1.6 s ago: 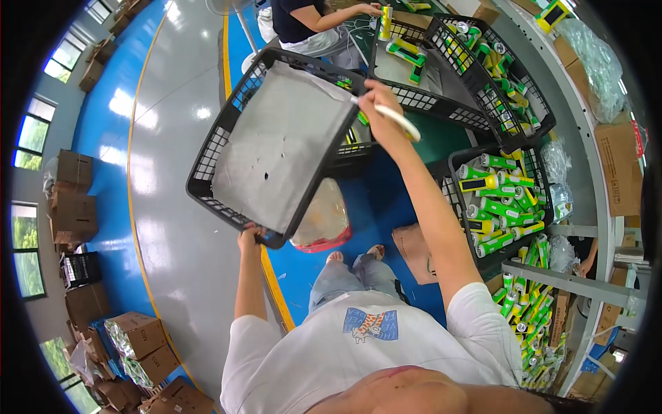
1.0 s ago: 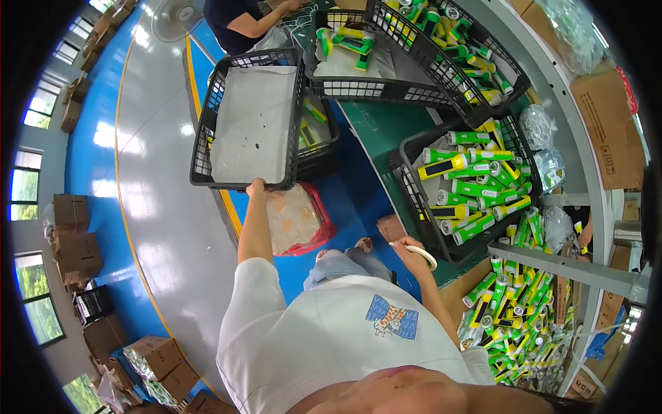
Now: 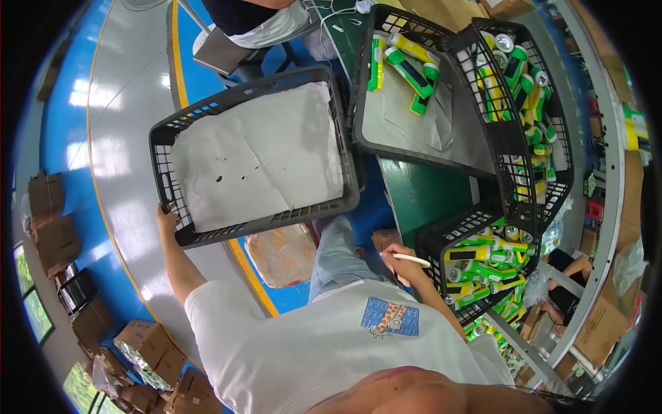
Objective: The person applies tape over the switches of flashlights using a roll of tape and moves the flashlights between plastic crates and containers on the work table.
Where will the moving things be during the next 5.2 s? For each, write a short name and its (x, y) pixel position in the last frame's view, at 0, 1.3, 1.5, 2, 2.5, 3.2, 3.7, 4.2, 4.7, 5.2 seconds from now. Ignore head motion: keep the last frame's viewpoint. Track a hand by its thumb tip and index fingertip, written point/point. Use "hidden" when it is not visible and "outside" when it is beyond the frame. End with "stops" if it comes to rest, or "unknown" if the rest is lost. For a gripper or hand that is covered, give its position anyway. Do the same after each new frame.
roll of white tape: (411, 260) (494, 315) (544, 259) (545, 279) (545, 296) (479, 347) (471, 354) (467, 353) (479, 372) (473, 372)
black crate full of flashlights: (519, 119) (519, 119) (515, 125) (501, 131) (514, 169) (521, 165) stops
green and yellow flashlight: hidden (448, 288) (448, 288) (448, 288) (448, 288) (448, 288) (448, 288) (464, 290) (475, 353) (470, 353)
left hand: (173, 215)/(166, 200) (478, 145)/(474, 130) (498, 54)/(468, 47) (477, 44)/(475, 46) (500, 83)/(499, 75) (491, 321)/(489, 317) (468, 282)/(474, 270) (450, 297)/(467, 285) (486, 350)/(482, 350) (485, 348)/(475, 352)
right hand: (383, 254)/(386, 254) (503, 292)/(498, 290) (550, 235)/(545, 235) (563, 220)/(564, 213) (553, 268)/(558, 269) (488, 331)/(488, 327) (483, 338)/(481, 338) (476, 337)/(475, 336) (482, 364)/(479, 363) (478, 362)/(476, 360)

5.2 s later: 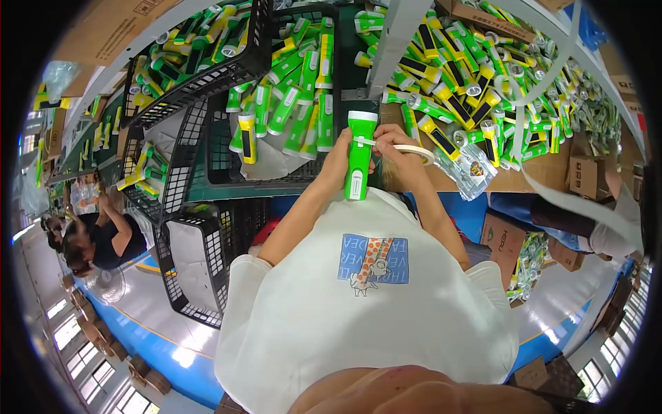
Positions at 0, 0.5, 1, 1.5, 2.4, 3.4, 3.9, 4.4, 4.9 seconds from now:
roll of white tape: (412, 153) (433, 157) (520, 183) (464, 165) (444, 145) (505, 147) (449, 150) (417, 154) (438, 158)
green and yellow flashlight: (359, 155) (377, 154) (424, 77) hidden hidden hidden hidden hidden hidden
green and yellow flashlight: hidden hidden hidden (313, 64) (392, 125) (464, 55) hidden hidden hidden
green and yellow flashlight: hidden hidden hidden hidden hidden hidden hidden (319, 141) (386, 135)
left hand: (347, 131)/(370, 143) (381, 132)/(390, 145) (435, 83)/(435, 92) (325, 65)/(319, 62) (374, 122)/(398, 125) (474, 65)/(457, 58) (326, 135)/(311, 124) (320, 145)/(317, 140) (366, 126)/(388, 122)
right hand: (380, 145)/(377, 147) (403, 143)/(401, 145) (509, 155)/(506, 157) (445, 141)/(445, 139) (408, 143)/(408, 143) (487, 127)/(481, 127) (418, 130)/(415, 132) (389, 141)/(387, 143) (403, 149)/(402, 149)

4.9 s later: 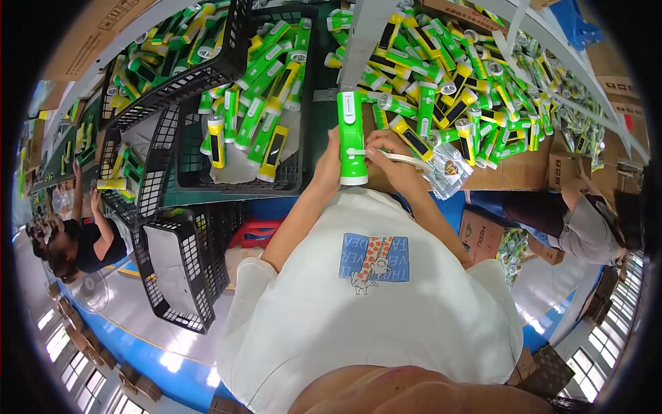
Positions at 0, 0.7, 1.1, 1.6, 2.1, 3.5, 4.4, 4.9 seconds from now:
roll of white tape: (405, 161) (433, 159) (486, 166) (501, 158) (405, 138) (433, 157) (485, 162) (411, 152)
green and yellow flashlight: (352, 139) (381, 138) (458, 70) hidden hidden hidden hidden hidden
green and yellow flashlight: (273, 153) (273, 153) (273, 153) (273, 153) (255, 138) (387, 123) (450, 53) hidden
left hand: (330, 130)/(354, 125) (380, 143)/(384, 137) (471, 90)/(461, 82) (290, 129)/(278, 117) (265, 135)/(259, 136) (369, 119)/(389, 126) (458, 67)/(444, 56) (288, 171)/(279, 152)
right hand: (368, 153)/(367, 153) (399, 149)/(397, 155) (474, 138)/(468, 140) (493, 125)/(490, 125) (369, 121)/(366, 125) (398, 141)/(395, 142) (466, 141)/(462, 144) (384, 137)/(382, 137)

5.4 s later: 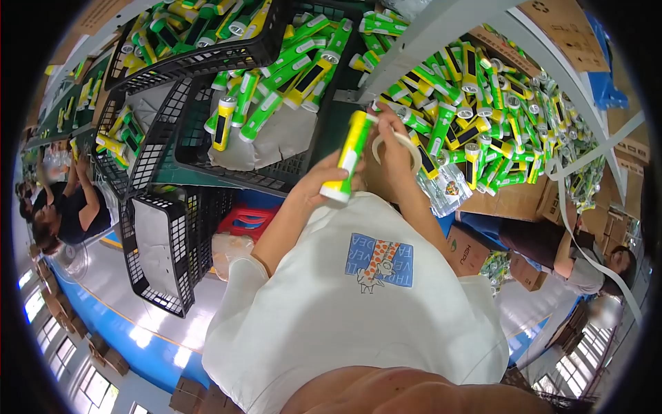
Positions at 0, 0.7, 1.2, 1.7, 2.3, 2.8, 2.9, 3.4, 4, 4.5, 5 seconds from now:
roll of white tape: (399, 152) (418, 171) (433, 171) (516, 208) (451, 187) (390, 151) (392, 152) (409, 155) (496, 187) (471, 190) (371, 156)
green and yellow flashlight: (349, 155) (373, 143) (385, 147) (465, 116) hidden hidden hidden hidden hidden hidden hidden
green and yellow flashlight: hidden hidden hidden hidden (315, 81) (327, 117) (339, 128) (355, 135) (464, 116) hidden hidden
green and yellow flashlight: hidden hidden hidden hidden hidden (276, 134) (276, 134) (276, 134) (276, 134) (275, 138) (311, 128)
left hand: (346, 174)/(361, 154) (355, 143)/(376, 151) (380, 151)/(387, 156) (467, 124)/(467, 125) (325, 83)/(321, 77) (310, 102)/(335, 107) (322, 115)/(347, 121) (358, 139)/(361, 125) (470, 117)/(468, 112) (301, 130)/(296, 123) (296, 131)/(313, 132)
right hand: (384, 120)/(377, 121) (384, 157)/(384, 155) (403, 160)/(402, 164) (506, 179)/(502, 180) (432, 163)/(429, 162) (353, 136)/(352, 136) (353, 141)/(352, 141) (371, 146)/(373, 147) (485, 161)/(479, 165) (457, 163)/(456, 159) (333, 147)/(334, 146)

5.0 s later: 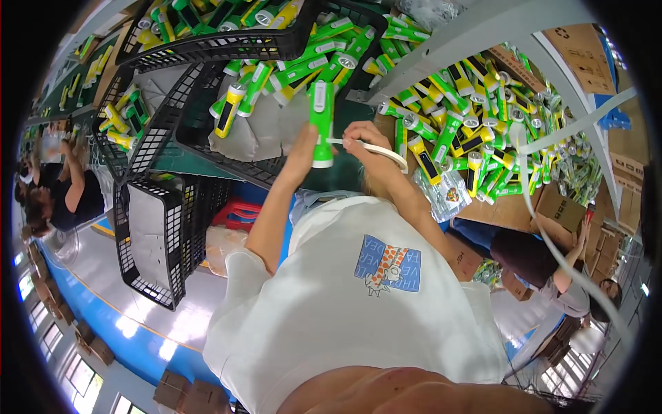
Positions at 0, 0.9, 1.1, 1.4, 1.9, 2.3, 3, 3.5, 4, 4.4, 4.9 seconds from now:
roll of white tape: (385, 155) (489, 206) (493, 216) (484, 224) (464, 214) (401, 186) (401, 166) (413, 161) (486, 206) (473, 204) (404, 180)
green and yellow flashlight: (322, 124) (356, 123) (420, 147) (511, 97) hidden hidden hidden hidden hidden hidden hidden
green and yellow flashlight: hidden hidden hidden hidden hidden (282, 76) (346, 128) (364, 133) (445, 134) hidden hidden
green and yellow flashlight: hidden hidden hidden hidden hidden hidden hidden hidden hidden (338, 86) (327, 79)
left hand: (311, 125)/(325, 128) (378, 132)/(388, 135) (437, 157)/(435, 148) (515, 116)/(510, 111) (368, 104)/(374, 98) (296, 101)/(280, 87) (344, 133)/(350, 128) (360, 137)/(365, 136) (447, 135)/(444, 132) (438, 115)/(439, 105) (335, 99)/(325, 91)
right hand: (347, 144)/(348, 143) (472, 180)/(467, 187) (482, 190)/(476, 197) (475, 198)/(471, 202) (446, 193)/(442, 196) (374, 174)/(373, 174) (365, 153)/(364, 152) (378, 150)/(379, 151) (470, 178)/(464, 183) (460, 175)/(458, 172) (381, 158)/(380, 155)

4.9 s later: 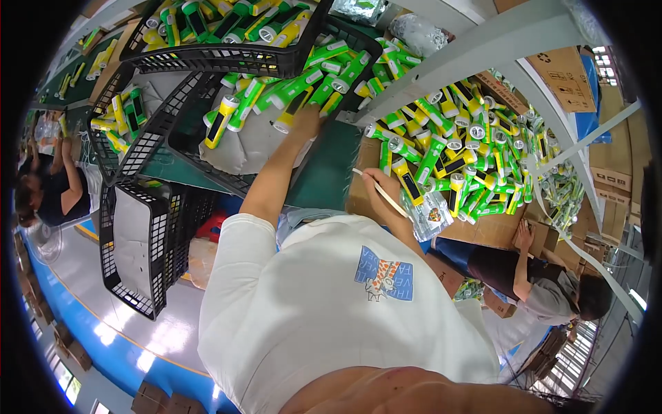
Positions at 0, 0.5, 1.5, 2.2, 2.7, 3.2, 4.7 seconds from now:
roll of white tape: (389, 199) (385, 200) (407, 187) (489, 233) (464, 204) (415, 187) (406, 192)
green and yellow flashlight: (319, 98) (295, 132) (358, 154) (478, 190) hidden hidden hidden
green and yellow flashlight: hidden hidden hidden hidden hidden (320, 98) (348, 179)
left hand: (325, 118)/(316, 111) (289, 144)/(295, 137) (357, 161)/(360, 155) (475, 175)/(475, 181) (422, 136)/(418, 127) (332, 113)/(313, 99) (335, 153)/(355, 163)
right hand: (367, 177)/(367, 174) (358, 181)/(358, 179) (376, 173)/(374, 178) (489, 206)/(483, 210) (449, 177)/(441, 177) (393, 160)/(391, 163) (375, 173)/(370, 179)

